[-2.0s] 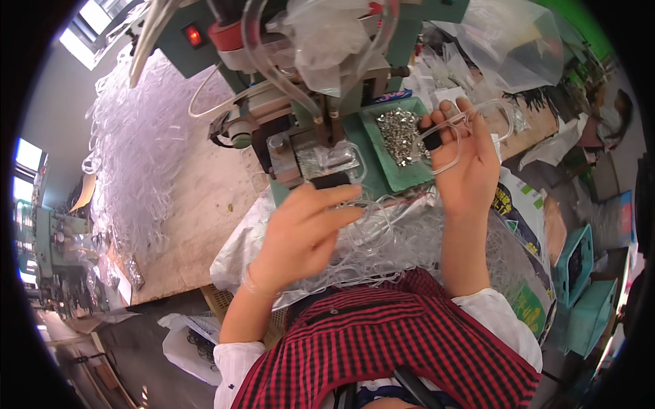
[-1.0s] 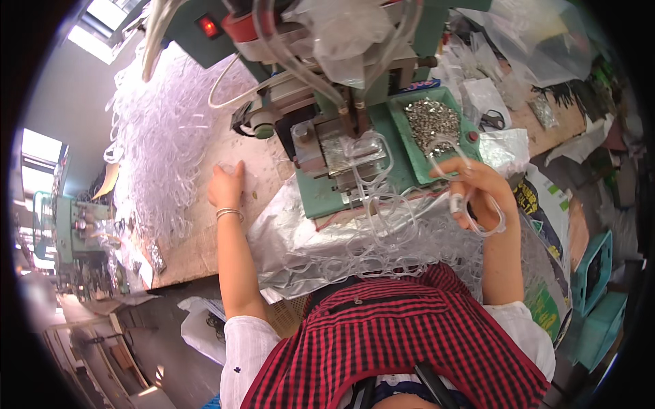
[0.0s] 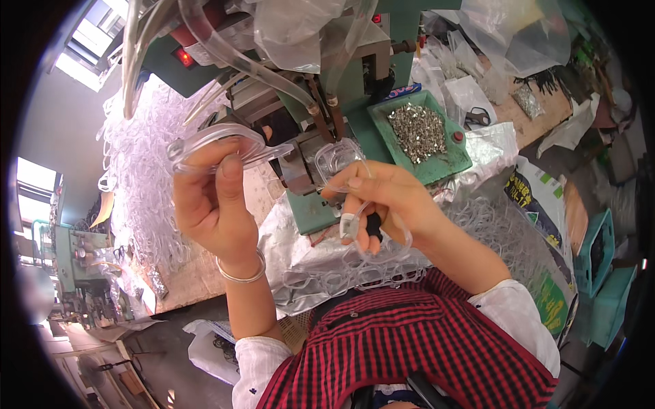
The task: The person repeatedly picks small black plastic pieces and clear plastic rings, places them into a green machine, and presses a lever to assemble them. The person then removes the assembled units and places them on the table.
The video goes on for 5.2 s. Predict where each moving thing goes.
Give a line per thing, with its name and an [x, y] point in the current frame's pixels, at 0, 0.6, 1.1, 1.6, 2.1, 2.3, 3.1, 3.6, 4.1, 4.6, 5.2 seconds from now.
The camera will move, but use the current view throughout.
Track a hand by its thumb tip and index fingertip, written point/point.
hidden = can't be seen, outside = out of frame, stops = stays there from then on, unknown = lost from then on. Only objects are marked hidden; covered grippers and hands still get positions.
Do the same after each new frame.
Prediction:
clear plastic looped strap: [223, 146] [348, 179] [352, 182] [354, 183] [380, 305] [323, 255] [373, 188] [364, 197] [364, 197] hidden hidden
clear plastic looped strap: hidden hidden hidden hidden hidden hidden hidden hidden [237, 178] [246, 144] [371, 186]
small metal stud: hidden hidden hidden hidden hidden hidden hidden [439, 135] [391, 141] [335, 144] hidden
left hand: [229, 160]/[220, 145] [337, 224]/[364, 209] [350, 220]/[362, 198] [348, 221]/[361, 197] [367, 291]/[386, 260] [321, 241]/[332, 237] [353, 224]/[374, 204] [254, 184]/[251, 177] [244, 177]/[245, 181] [224, 158]/[209, 152] [360, 212]/[366, 212]
right hand: [353, 178]/[333, 195] outside outside outside outside [421, 128]/[425, 114] [433, 133]/[431, 127] [443, 142]/[442, 134] [401, 151]/[395, 139] [342, 149]/[349, 106] [420, 138]/[421, 126]

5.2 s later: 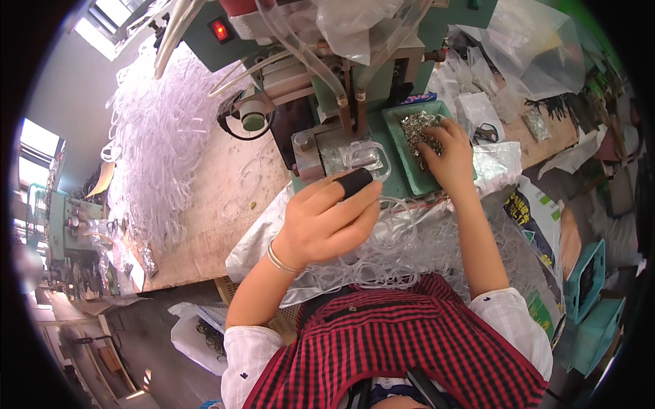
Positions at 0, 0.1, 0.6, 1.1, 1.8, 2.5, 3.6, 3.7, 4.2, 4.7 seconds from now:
clear plastic looped strap: [377, 184] [378, 192] [374, 199] [374, 199] [374, 199] hidden hidden hidden hidden hidden
clear plastic looped strap: hidden hidden [243, 188] [234, 203] [252, 188] [363, 197] [375, 196] [375, 196] [375, 196] hidden
clear plastic looped strap: hidden hidden hidden hidden hidden hidden [238, 165] [239, 168] [207, 151] [240, 201]
small metal stud: hidden hidden [434, 143] [452, 153] [365, 133] hidden hidden hidden hidden hidden
small metal stud: hidden hidden hidden hidden hidden hidden [440, 144] [452, 151] [367, 131] [350, 141]
left hand: [363, 208]/[371, 209] [365, 209]/[370, 209] [219, 276]/[220, 276] [242, 203]/[232, 201] [241, 185]/[246, 182] [358, 208]/[370, 209] [243, 179]/[244, 170] [238, 180]/[237, 170] [207, 166]/[202, 158] [222, 193]/[248, 180]
right hand: [425, 145]/[428, 134] [427, 147]/[430, 138] [439, 149]/[437, 142] [453, 161]/[455, 153] [367, 143]/[374, 112] [430, 147]/[432, 135] [444, 150]/[442, 143] [457, 158]/[456, 152] [373, 141]/[374, 119] [361, 148]/[363, 112]

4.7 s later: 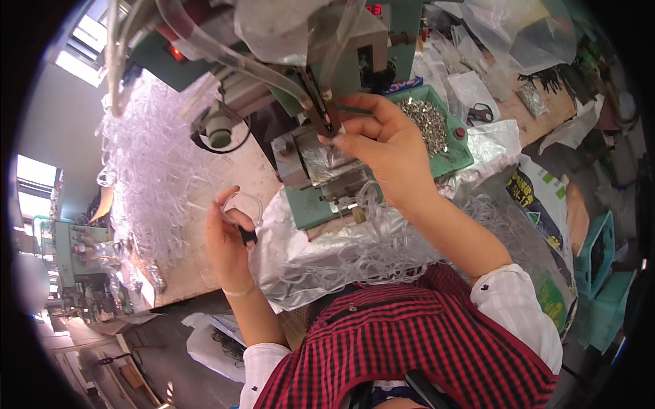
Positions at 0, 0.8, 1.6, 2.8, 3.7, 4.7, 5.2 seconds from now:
clear plastic looped strap: [233, 208] [382, 180] [374, 188] hidden hidden hidden hidden
clear plastic looped strap: hidden hidden [221, 189] [352, 200] [363, 196] [363, 196] hidden
clear plastic looped strap: hidden hidden hidden hidden [175, 207] [222, 191] [299, 207]
small metal stud: hidden hidden hidden hidden [411, 116] [349, 131] hidden
left hand: [211, 203]/[237, 186] [352, 182]/[388, 193] [227, 192]/[218, 183] [333, 200]/[361, 202] [175, 197]/[172, 191] [221, 190]/[219, 184] [294, 196]/[286, 192]
right hand: [342, 144]/[342, 106] [416, 129]/[420, 120] [437, 136]/[437, 130] [396, 141]/[393, 121] [414, 120]/[414, 114] [351, 137]/[359, 109] [378, 144]/[375, 120]

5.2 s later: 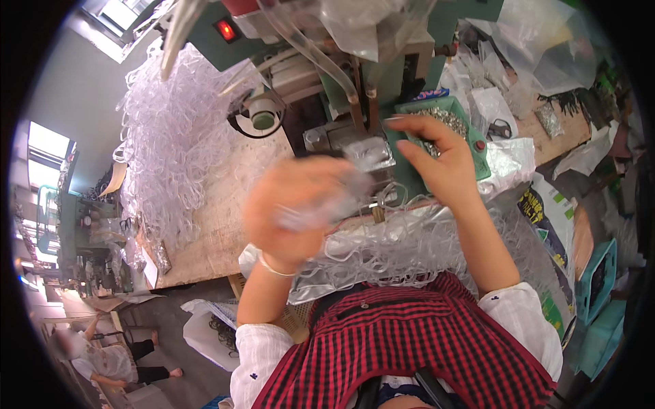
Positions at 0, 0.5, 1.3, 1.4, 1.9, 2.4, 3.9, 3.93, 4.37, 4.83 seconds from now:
clear plastic looped strap: [327, 199] [397, 185] [403, 188] [403, 188] [403, 188] hidden hidden hidden hidden hidden
clear plastic looped strap: hidden hidden [258, 159] [255, 154] [237, 154] [275, 127] [370, 188] [363, 192] [357, 198] [357, 198]
clear plastic looped strap: hidden hidden hidden hidden hidden hidden hidden hidden [257, 166] [226, 166]
left hand: [328, 186]/[323, 181] [384, 211]/[386, 206] [263, 172]/[262, 168] [255, 167]/[256, 165] [235, 179]/[236, 178] [281, 135]/[269, 130] [356, 216]/[354, 209] [352, 218]/[352, 210] [268, 178]/[271, 172] [223, 170]/[219, 167]
right hand: [405, 148]/[405, 125] [423, 119]/[426, 116] [450, 128]/[449, 121] [464, 145]/[464, 138] [407, 125]/[412, 104] [375, 135]/[392, 94] [434, 117]/[433, 111] [443, 117]/[440, 111] [426, 119]/[424, 110] [460, 146]/[458, 138]

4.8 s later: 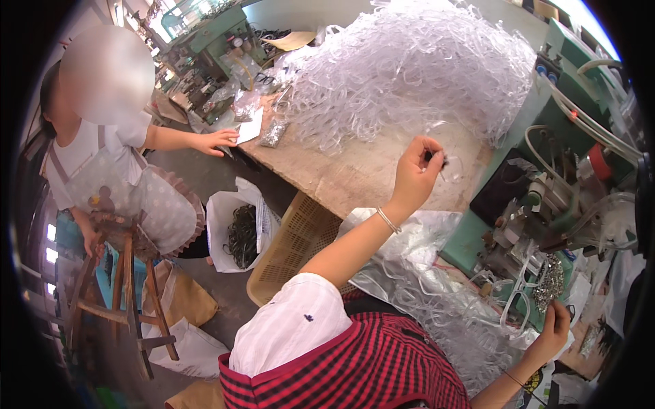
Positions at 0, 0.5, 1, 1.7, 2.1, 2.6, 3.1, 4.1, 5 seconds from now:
clear plastic looped strap: [445, 155] [473, 167] [544, 193] [533, 282] [524, 285] [524, 285] [524, 285] hidden hidden
clear plastic looped strap: hidden hidden hidden hidden hidden [396, 156] [422, 168] [501, 277] [495, 278]
small metal stud: [553, 302] [544, 244] [543, 240] hidden hidden hidden hidden hidden hidden
small metal stud: hidden hidden hidden hidden [554, 270] [553, 315] [541, 241] hidden hidden
left hand: [440, 154]/[439, 148] [464, 163]/[467, 159] [528, 166]/[530, 158] [504, 299]/[517, 296] [454, 159]/[456, 147] [414, 155]/[414, 158] [436, 174]/[441, 174] [521, 268]/[519, 285] [418, 172]/[405, 166]
right hand: [552, 311]/[555, 305] [541, 248]/[557, 235] [539, 256]/[557, 233] [550, 278]/[552, 276] [553, 276]/[556, 271] [550, 322]/[554, 316] [536, 248]/[553, 235] [545, 284]/[550, 283] [549, 297]/[554, 293]

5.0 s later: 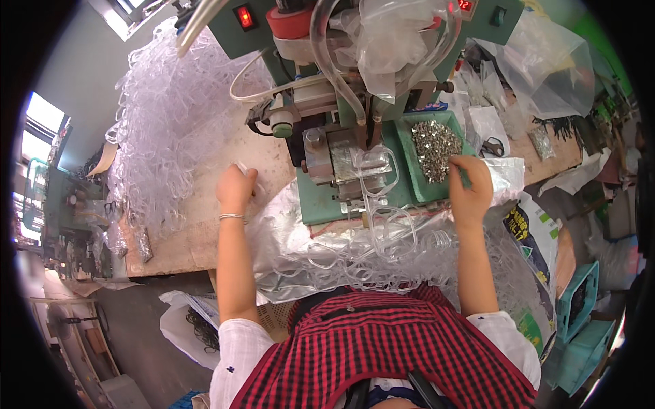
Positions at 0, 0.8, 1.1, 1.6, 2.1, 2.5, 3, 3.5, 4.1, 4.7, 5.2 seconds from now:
clear plastic looped strap: [246, 176] [255, 148] [316, 152] [387, 186] [383, 199] [383, 199] [383, 199] hidden hidden hidden hidden
clear plastic looped strap: hidden hidden hidden hidden hidden [225, 149] [242, 171] [269, 115] [385, 182] [382, 200] [382, 200]
small metal stud: [450, 161] [367, 142] hidden hidden hidden hidden hidden hidden hidden hidden hidden
small metal stud: hidden hidden hidden hidden [449, 142] [464, 176] [382, 139] [362, 140] hidden hidden hidden
small metal stud: hidden hidden hidden hidden hidden hidden hidden hidden hidden [433, 141] [428, 159]
left hand: [253, 173]/[242, 177] [237, 155]/[230, 144] [291, 167]/[291, 158] [370, 211]/[380, 210] [218, 128]/[215, 118] [238, 151]/[235, 149] [243, 171]/[242, 170] [228, 128]/[226, 113] [372, 215]/[382, 210] [413, 384]/[448, 384] [136, 213]/[125, 189]
right hand: [453, 166]/[454, 160] [375, 144]/[384, 108] [383, 165]/[389, 119] [422, 157]/[423, 151] [455, 150]/[453, 142] [467, 182]/[468, 175] [379, 149]/[388, 120] [372, 150]/[382, 112] [439, 153]/[442, 150] [436, 150]/[439, 143] [434, 169]/[432, 161]

